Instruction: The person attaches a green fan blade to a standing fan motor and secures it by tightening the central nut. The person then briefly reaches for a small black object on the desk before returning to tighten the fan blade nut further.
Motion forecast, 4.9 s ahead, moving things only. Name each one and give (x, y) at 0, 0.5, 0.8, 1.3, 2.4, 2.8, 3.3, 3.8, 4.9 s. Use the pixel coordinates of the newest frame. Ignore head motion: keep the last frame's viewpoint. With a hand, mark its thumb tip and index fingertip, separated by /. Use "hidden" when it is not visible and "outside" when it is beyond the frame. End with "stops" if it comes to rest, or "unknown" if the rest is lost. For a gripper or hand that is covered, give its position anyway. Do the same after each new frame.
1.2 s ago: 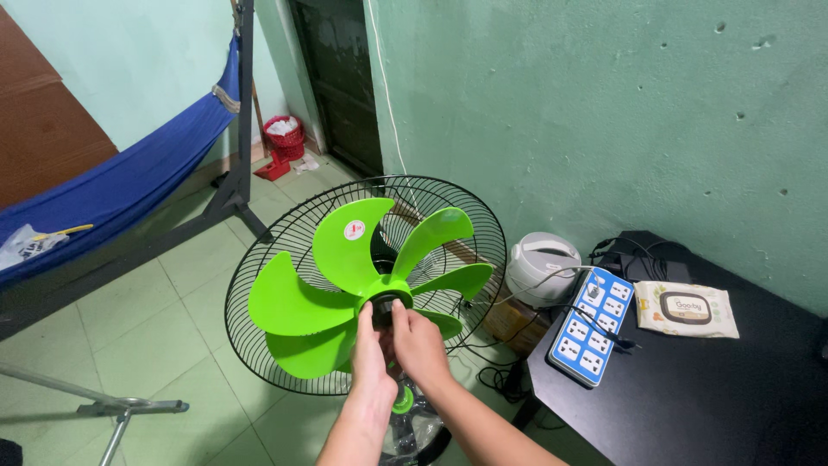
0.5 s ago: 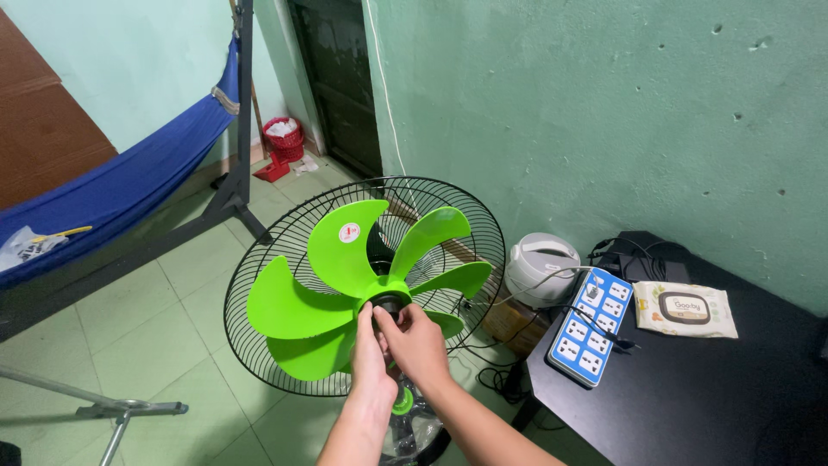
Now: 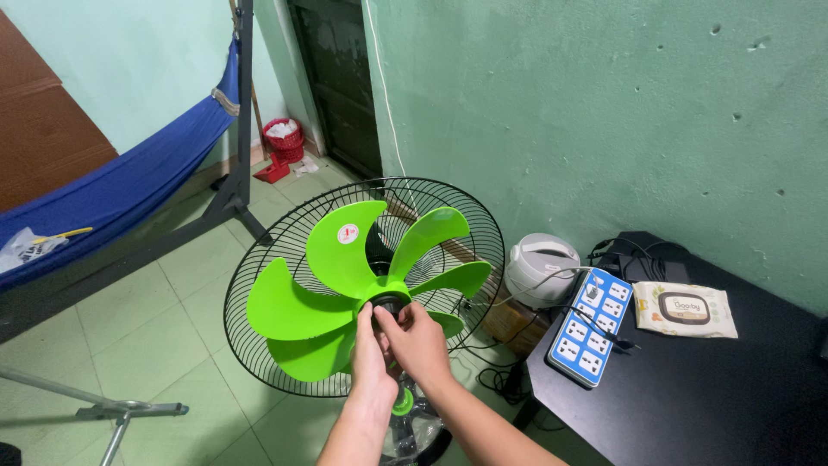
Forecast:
right hand: (381, 311)/(398, 326) (379, 311)/(398, 327) (393, 302)/(391, 327) (386, 308)/(390, 332) (377, 312)/(394, 330) (383, 306)/(391, 335) (386, 306)/(382, 335) stops

